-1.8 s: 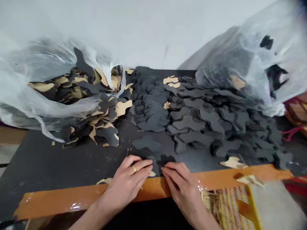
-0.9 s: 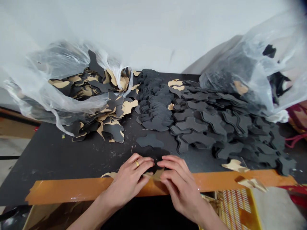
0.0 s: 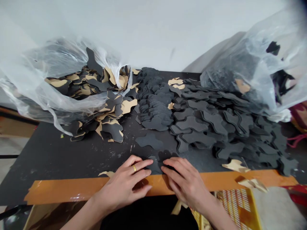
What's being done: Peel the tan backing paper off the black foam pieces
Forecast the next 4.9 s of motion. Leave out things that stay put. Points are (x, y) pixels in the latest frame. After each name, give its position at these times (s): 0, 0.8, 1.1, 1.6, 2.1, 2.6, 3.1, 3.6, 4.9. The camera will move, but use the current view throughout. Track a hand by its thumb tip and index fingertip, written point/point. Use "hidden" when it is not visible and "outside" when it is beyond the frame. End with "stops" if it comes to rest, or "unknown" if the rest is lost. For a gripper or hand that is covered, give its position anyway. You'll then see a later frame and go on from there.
black foam piece: (155, 165) (151, 167) (151, 167) (153, 167) (155, 153) (153, 135) (152, 142) (157, 153) (156, 148)
left hand: (148, 180)/(152, 176) (139, 174)/(145, 166) (140, 175)/(145, 166) (140, 176)/(145, 170) (149, 155)/(145, 148) (149, 135)/(147, 128) (152, 138)/(148, 135) (151, 137)/(146, 135) (153, 144)/(151, 136)
right hand: (169, 174)/(161, 170) (164, 169)/(160, 165) (164, 170)/(159, 160) (165, 172)/(158, 158) (166, 158)/(163, 142) (154, 138)/(149, 132) (157, 142)/(155, 144) (159, 143)/(158, 148) (155, 142)/(158, 134)

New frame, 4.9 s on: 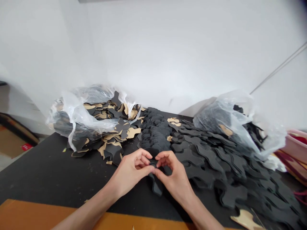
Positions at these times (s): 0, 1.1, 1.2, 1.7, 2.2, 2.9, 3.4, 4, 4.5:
black foam piece: hidden (114, 158) (117, 157) (140, 162) (144, 166) (143, 179) (143, 182) (142, 174) (142, 176)
left hand: (153, 168)/(151, 160) (115, 153)/(123, 146) (118, 148)/(123, 145) (138, 159)/(138, 155) (141, 163)/(141, 162) (143, 172)/(141, 177) (142, 176)/(140, 179) (138, 168)/(137, 171) (139, 171)/(137, 171)
right hand: (155, 168)/(158, 159) (149, 185)/(148, 184) (147, 179)/(147, 177) (142, 165)/(142, 163) (148, 164)/(148, 168) (148, 173)/(147, 179) (149, 175)/(147, 181) (151, 175)/(145, 172) (152, 174)/(146, 178)

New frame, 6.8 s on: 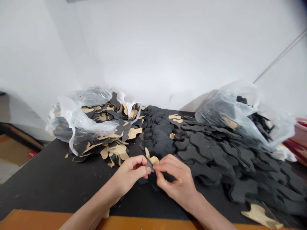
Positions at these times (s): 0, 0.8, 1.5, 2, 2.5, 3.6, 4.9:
black foam piece: (151, 166) (149, 161) (151, 163) (152, 173) (151, 171) (150, 177) (150, 177)
tan backing paper: (152, 158) (150, 154) (150, 157) (151, 180) (151, 178) (150, 185) (150, 185)
left hand: (152, 169)/(147, 173) (147, 164)/(141, 166) (134, 153)/(135, 146) (146, 173)/(145, 165) (145, 169)/(150, 173) (145, 185)/(150, 179) (144, 186)/(150, 176)
right hand: (159, 169)/(153, 172) (171, 163)/(168, 159) (162, 163)/(159, 164) (158, 174)/(161, 171) (160, 175)/(156, 176) (158, 177)/(155, 180) (160, 188)/(154, 179)

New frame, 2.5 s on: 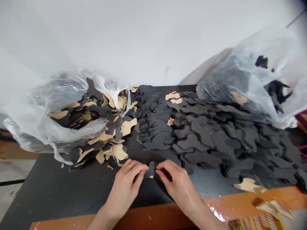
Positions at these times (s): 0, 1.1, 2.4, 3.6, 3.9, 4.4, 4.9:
left hand: (144, 169)/(150, 172) (147, 182)/(151, 176) (146, 183)/(150, 174) (145, 185)/(150, 179) (146, 185)/(150, 179) (138, 183)/(149, 179) (143, 185)/(150, 180)
right hand: (160, 170)/(157, 173) (159, 172)/(156, 176) (161, 181)/(155, 174) (164, 182)/(158, 177) stops

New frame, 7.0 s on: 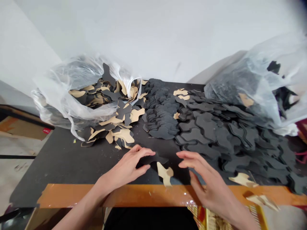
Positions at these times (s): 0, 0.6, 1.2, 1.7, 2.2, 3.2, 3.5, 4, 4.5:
tan backing paper: (165, 174) (165, 174) (165, 174) (165, 174) (166, 182) (166, 196) stops
black foam piece: hidden hidden hidden hidden hidden hidden hidden (157, 155) (156, 169)
thin dark grey cutout: hidden hidden hidden hidden hidden (161, 134) (159, 133) (162, 178) (162, 178)
left hand: (148, 164)/(156, 155) (145, 165)/(152, 166) (144, 167)/(152, 167) (143, 167)/(146, 168) (144, 165)/(146, 165) (127, 128)/(125, 122) (126, 115)/(126, 116) (142, 165)/(150, 169) (146, 160)/(152, 166)
right hand: (192, 173)/(180, 169) (170, 165)/(161, 163) (168, 167)/(161, 163) (177, 173)/(163, 164) unknown

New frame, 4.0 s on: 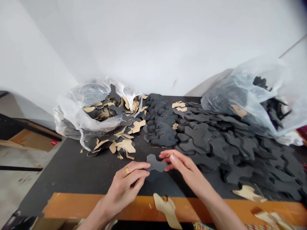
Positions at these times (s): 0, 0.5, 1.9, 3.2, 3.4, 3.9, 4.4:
black foam piece: (155, 164) (155, 178) (155, 188) (157, 168) stops
left hand: (142, 174)/(149, 177) (145, 169)/(151, 175) (156, 180)/(155, 186) (152, 177)/(156, 173) stops
right hand: (167, 158)/(161, 158) (160, 169)/(162, 172) (167, 184)/(157, 187) (164, 170)/(159, 163) (165, 174)/(160, 170) stops

